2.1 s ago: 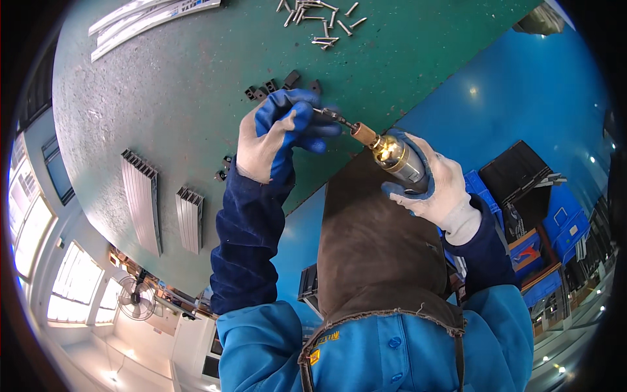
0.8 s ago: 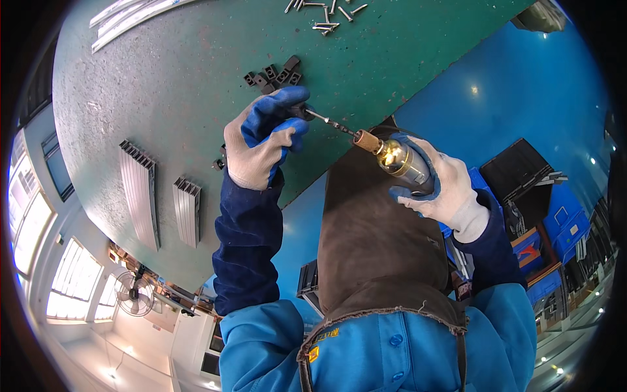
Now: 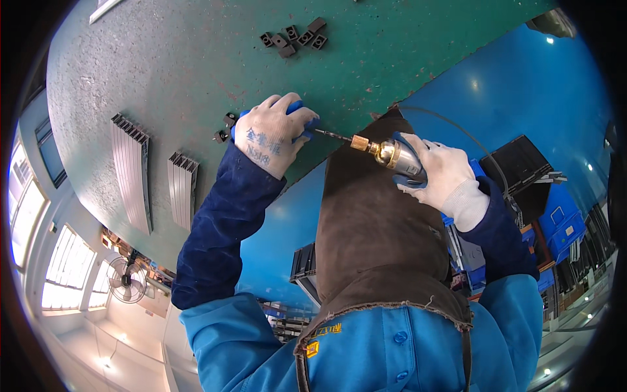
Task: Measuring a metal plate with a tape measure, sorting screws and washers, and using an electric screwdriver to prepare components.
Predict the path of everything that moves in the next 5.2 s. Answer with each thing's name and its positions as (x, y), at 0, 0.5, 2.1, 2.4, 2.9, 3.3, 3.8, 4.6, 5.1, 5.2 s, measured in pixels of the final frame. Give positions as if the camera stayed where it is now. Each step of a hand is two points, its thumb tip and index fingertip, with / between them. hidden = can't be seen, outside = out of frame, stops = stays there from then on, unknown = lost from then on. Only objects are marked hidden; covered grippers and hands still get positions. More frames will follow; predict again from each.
gold and silver power screwdriver: (390, 155) (382, 154) (407, 132) (391, 146) (401, 137) (410, 137) (408, 138) (392, 145) (391, 142) (388, 146)
black plastic block: (266, 40) (266, 40) (266, 40) (266, 40) (266, 40) (266, 40) (266, 40) (266, 40) (266, 95) (284, 102)
silver screw: hidden hidden (331, 87) (308, 56) (281, 24) (280, 8) (313, 79) (322, 90) (318, 95) (313, 101)
left hand: (295, 140)/(307, 120) (294, 140)/(306, 120) (315, 104)/(315, 76) (300, 142)/(307, 109) (270, 62)/(250, 34) (271, 27)/(253, 1) (291, 91)/(292, 59) (297, 108)/(298, 77) (287, 101)/(263, 76) (293, 116)/(272, 90)
right hand: (407, 182)/(403, 136) (399, 177)/(396, 134) (415, 172)/(420, 112) (409, 175)/(405, 121) (397, 180)/(410, 123) (403, 178)/(417, 124) (409, 183)/(420, 126) (392, 188)/(399, 131) stops

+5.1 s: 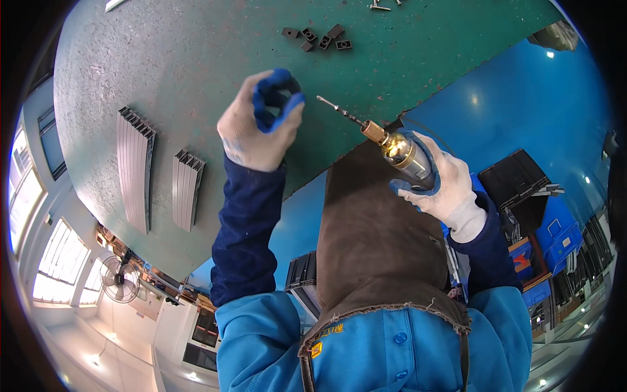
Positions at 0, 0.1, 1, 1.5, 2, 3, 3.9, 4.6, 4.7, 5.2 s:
gold and silver power screwdriver: (398, 150) (394, 153) (386, 167) (381, 165) (373, 161) (422, 128) (385, 155) (393, 143) (389, 144) (390, 153)
black plastic block: (282, 95) (300, 103) hidden hidden hidden hidden (262, 109) hidden hidden hidden
black plastic block: (290, 33) (290, 33) (290, 33) (290, 33) (290, 33) (290, 33) (290, 33) (298, 78) (297, 82) (305, 111)
silver screw: (327, 102) (322, 108) (322, 144) (318, 142) hidden hidden hidden hidden hidden hidden
silver screw: hidden hidden hidden hidden hidden (368, 28) (320, 89) (317, 89) (312, 94) (319, 118)
left hand: (300, 104)/(279, 78) (305, 119)/(286, 91) (301, 147)/(307, 129) (299, 149)/(305, 131) (289, 148)/(297, 123) (368, 24)/(359, 14) (316, 90)/(308, 64) (284, 83)/(284, 61) (287, 87)/(288, 65) (305, 130)/(297, 99)
right hand: (399, 193)/(410, 137) (398, 194)/(407, 139) (407, 195)/(404, 149) (396, 190)/(396, 145) (390, 188)/(391, 142) (418, 176)/(434, 116) (388, 201)/(388, 140) (400, 190)/(405, 129) (399, 189)/(402, 129) (405, 192)/(404, 137)

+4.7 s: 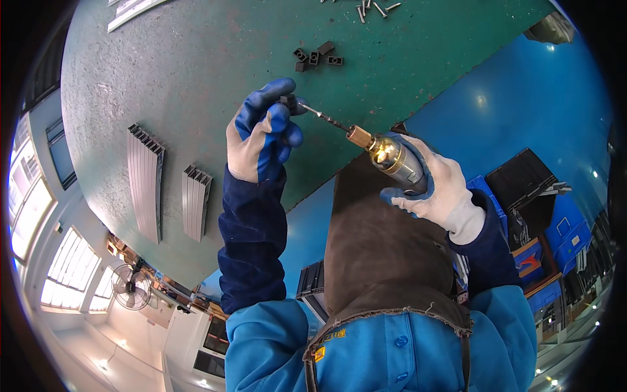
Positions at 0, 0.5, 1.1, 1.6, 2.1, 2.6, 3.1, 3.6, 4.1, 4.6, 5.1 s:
gold and silver power screwdriver: (386, 155) (388, 163) (385, 172) (395, 164) (406, 157) (417, 148) (398, 149) (388, 161) (391, 170) (404, 150) (388, 171)
black plastic block: (291, 104) (304, 128) hidden hidden hidden hidden hidden hidden hidden hidden hidden
black plastic block: (301, 67) (301, 67) (301, 67) (301, 67) (301, 67) (301, 67) (301, 67) (301, 67) (301, 67) (282, 66) (292, 119)
silver screw: (311, 110) (318, 133) (322, 146) hidden hidden hidden hidden hidden hidden hidden hidden
silver screw: hidden hidden hidden hidden hidden hidden (330, 96) (336, 90) (341, 85) (346, 81) (313, 125)
left hand: (283, 107)/(285, 85) (304, 145)/(296, 116) (302, 149)/(311, 134) (301, 148)/(308, 132) (292, 108)/(293, 78) (336, 21)/(351, 1) (318, 87)/(321, 74) (308, 106)/(310, 93) (328, 103)/(334, 88) (296, 69)/(284, 47) (277, 122)/(281, 105)
right hand: (397, 198)/(398, 140) (404, 201)/(402, 147) (399, 200)/(401, 155) unknown

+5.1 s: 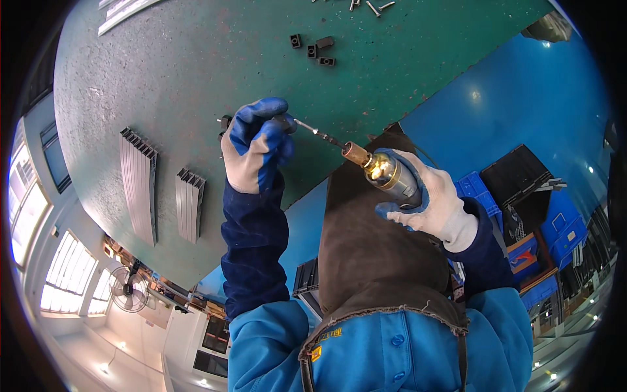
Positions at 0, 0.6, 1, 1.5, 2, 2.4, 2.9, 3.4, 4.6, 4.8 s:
gold and silver power screwdriver: (382, 171) (374, 184) (379, 177) (384, 171) (369, 165) (389, 159) (416, 154) (408, 151) (403, 158) (399, 159)
black plastic block: (284, 122) (276, 154) (297, 146) hidden hidden hidden hidden hidden hidden hidden
black plastic block: (326, 62) (326, 62) (326, 62) (326, 62) (326, 62) (326, 62) (326, 62) (326, 62) (326, 102) (321, 113)
silver screw: (306, 126) (294, 154) (311, 147) (319, 145) hidden hidden hidden hidden hidden hidden
silver screw: hidden hidden hidden hidden hidden hidden hidden (348, 101) (336, 111) (332, 117)
left hand: (269, 126)/(273, 107) (281, 173)/(272, 131) (308, 173)/(294, 129) (296, 151)/(306, 130) (291, 145)/(299, 127) (260, 132)/(263, 104) (339, 16)/outside (328, 118)/(338, 87) (327, 121)/(314, 95) (318, 129)/(312, 103)
right hand: (389, 218)/(389, 158) (388, 225)/(384, 168) (396, 214)/(394, 159) (398, 201)/(399, 155) (385, 198)/(389, 152) (399, 193)/(407, 146) (418, 195)/(431, 142) (414, 192)/(422, 136) (411, 200)/(417, 146) (411, 200)/(413, 146)

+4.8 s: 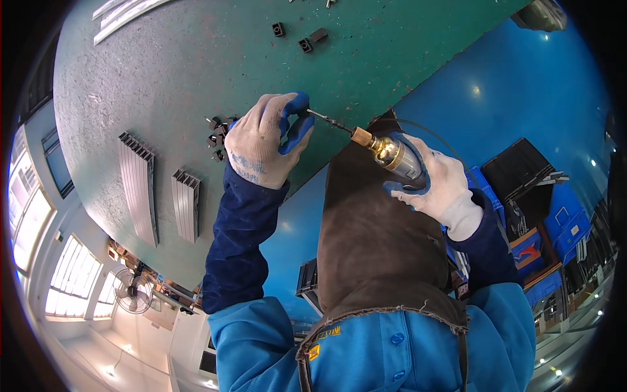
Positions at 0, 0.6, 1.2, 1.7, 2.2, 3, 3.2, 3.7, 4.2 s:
gold and silver power screwdriver: (388, 154) (379, 162) (363, 156) (400, 154) (429, 139) (386, 155) (383, 161) (400, 145) (384, 159)
black plastic block: (278, 29) (278, 29) (278, 29) (278, 29) (278, 29) (278, 29) (278, 29) (271, 40) (295, 108)
silver screw: (316, 115) (313, 138) hidden hidden hidden hidden hidden hidden hidden
silver screw: hidden hidden hidden hidden hidden hidden (319, 131) (329, 89) (311, 118)
left hand: (302, 127)/(293, 101) (289, 147)/(298, 125) (287, 139)/(293, 121) (257, 120)/(254, 85) outside (303, 125)/(316, 119) (304, 130)/(311, 112) (276, 63)/(259, 38) (298, 129)/(285, 100)
right hand: (402, 195)/(402, 140) (397, 188)/(397, 142) (382, 187)/(384, 140) (407, 187)/(415, 140) (427, 177)/(441, 126) (404, 183)/(400, 130) (397, 198)/(395, 142) (401, 192)/(409, 131) (394, 198)/(395, 143)

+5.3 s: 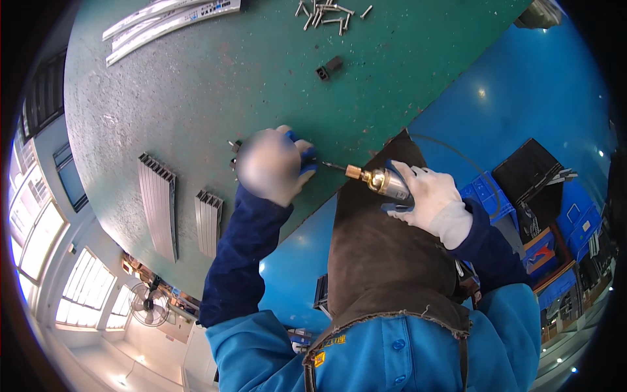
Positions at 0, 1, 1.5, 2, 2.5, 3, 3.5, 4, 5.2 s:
gold and silver power screwdriver: (381, 181) (408, 158) (398, 169) (402, 183) (415, 153) (401, 167) (392, 186) (382, 182) (407, 158)
black plastic block: (322, 73) (322, 73) (322, 73) (322, 73) (312, 98) (319, 130) hidden hidden hidden
silver screw: hidden (330, 111) (336, 110) (341, 109) (345, 108) (333, 135) (330, 169) hidden hidden
left hand: (297, 169)/(299, 146) (310, 118)/(307, 94) (312, 159)/(319, 132) (329, 164)/(337, 120) (323, 113)/(306, 86) (322, 148)/(315, 122) (313, 175)/(318, 158) (313, 175)/(316, 158) (331, 92)/(324, 69)
right hand: (403, 206)/(399, 158) (415, 199)/(420, 143) (412, 201)/(410, 150) (415, 226)/(403, 174) (426, 199)/(422, 144) (416, 203)/(413, 151) (407, 213)/(405, 168) (399, 207)/(398, 163) (410, 202)/(416, 147)

